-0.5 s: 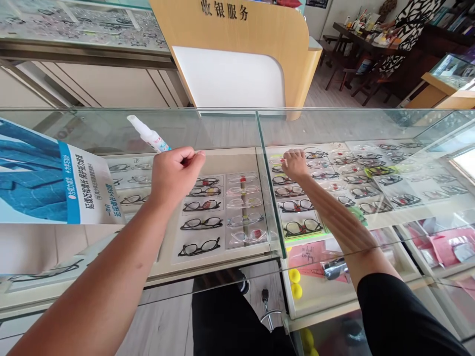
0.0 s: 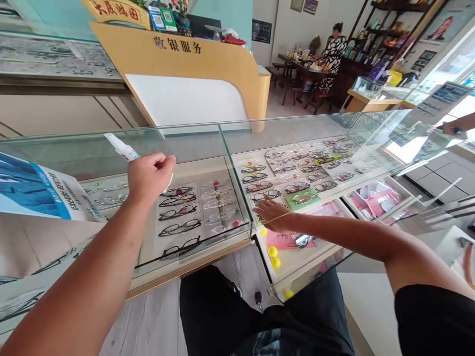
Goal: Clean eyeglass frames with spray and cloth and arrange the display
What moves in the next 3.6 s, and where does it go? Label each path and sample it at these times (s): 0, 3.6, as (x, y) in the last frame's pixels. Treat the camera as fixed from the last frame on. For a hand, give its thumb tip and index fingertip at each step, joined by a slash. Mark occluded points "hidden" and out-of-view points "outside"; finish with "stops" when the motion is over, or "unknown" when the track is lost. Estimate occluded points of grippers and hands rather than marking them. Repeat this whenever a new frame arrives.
left hand: (171, 158)/(156, 172) outside
right hand: (263, 221)/(255, 212) (362, 175)/(361, 167)

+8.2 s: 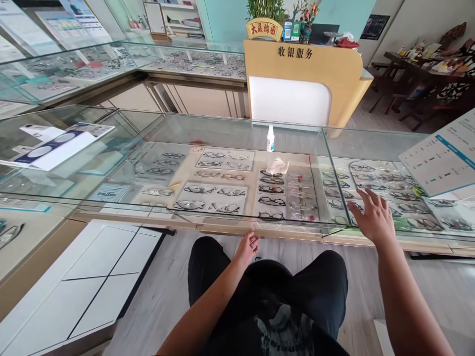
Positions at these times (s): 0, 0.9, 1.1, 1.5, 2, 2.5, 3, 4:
white drawer with small red items: (249, 240) (255, 255) stops
glass display case flap: (200, 220) (245, 241) (243, 242) (238, 247) (237, 254) stops
clear pink eyeglass frames: (303, 216) (303, 216) (303, 216) (303, 216) (301, 215) (302, 214) (301, 213) (312, 207)
clear pink eyeglass frames: (302, 203) (302, 203) (302, 203) (302, 203) (302, 203) (302, 203) (301, 201) (310, 197)
left hand: (253, 232)/(253, 235) (224, 225)/(223, 209) (224, 232)/(223, 209) (219, 232)/(206, 207) (213, 239)/(196, 212) (214, 241)/(197, 214) (215, 240)/(197, 214) (213, 244)/(195, 215)
right hand: (350, 201)/(356, 190) (355, 202)/(354, 194) (351, 209)/(345, 213) (307, 236)/(303, 239) (309, 215)/(306, 216) (304, 214)/(306, 216) (305, 212)/(304, 215) (317, 204)/(316, 208)

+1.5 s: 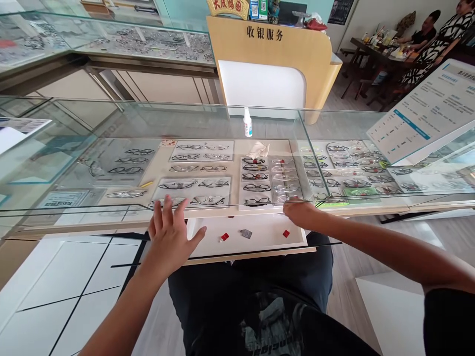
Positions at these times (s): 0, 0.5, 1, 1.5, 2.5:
glass display case flap: (226, 235) (226, 242) stops
clear pink eyeglass frames: (287, 198) (286, 197) (286, 196) (286, 195) (293, 184)
clear pink eyeglass frames: (286, 188) (286, 188) (286, 188) (284, 185) (290, 175)
left hand: (203, 223)/(185, 200) (198, 231)/(175, 207) (199, 232)/(176, 208) (199, 230)/(176, 209) (198, 235)/(174, 210)
right hand: (292, 214)/(289, 218) (292, 197)/(290, 198) (288, 197)/(290, 199) (289, 194)/(288, 197) (297, 182)/(296, 186)

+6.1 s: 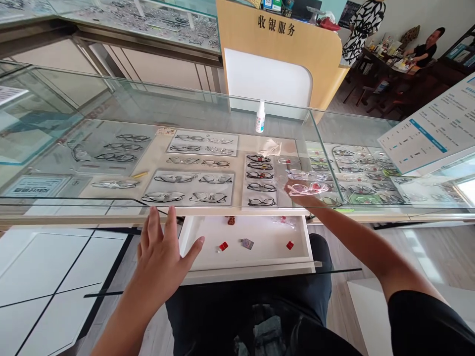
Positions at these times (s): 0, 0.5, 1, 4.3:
glass display case flap: (226, 251) (226, 251) (226, 253) (238, 255)
clear pink eyeglass frames: hidden (286, 250) (302, 164) (307, 164)
clear pink eyeglass frames: hidden (283, 240) (301, 158) (306, 155)
left hand: (203, 234)/(170, 207) (201, 234)/(169, 206) (201, 232)/(171, 206) (284, 333)/(295, 338)

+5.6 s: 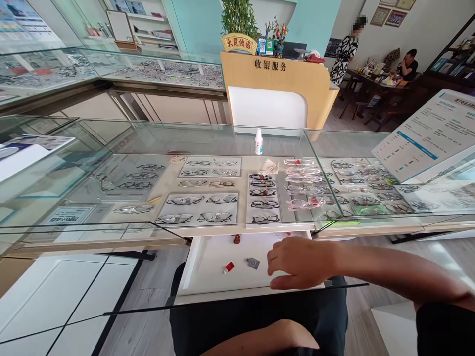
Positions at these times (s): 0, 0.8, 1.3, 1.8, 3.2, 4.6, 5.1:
beige cleaning cloth: (269, 167) (269, 167) (266, 167) hidden (163, 172) stops
black eyeglass frames: (265, 219) (261, 216) (259, 215) (256, 248) (252, 200) (259, 201) (259, 201)
black eyeglass frames: (264, 204) (261, 205) (259, 206) (254, 240) (251, 191) (260, 190) (260, 190)
left hand: outside (267, 208)/(271, 208) (260, 172)/(261, 168) unknown
right hand: (271, 282)/(271, 276) (264, 218)/(265, 214) (265, 215)/(268, 216) (261, 247)/(262, 247) (259, 198)/(259, 200) unknown

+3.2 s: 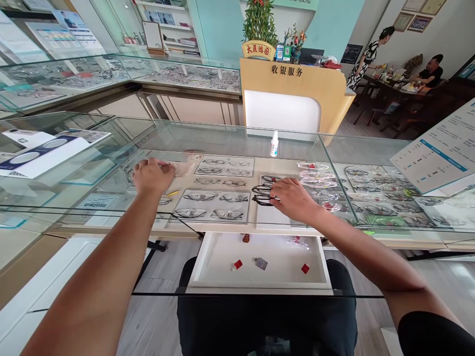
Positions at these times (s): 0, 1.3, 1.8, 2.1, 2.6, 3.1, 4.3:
black eyeglass frames: hidden hidden hidden hidden (256, 280) (270, 181) (271, 179)
black eyeglass frames: hidden hidden hidden hidden (253, 267) (269, 175) (270, 175)

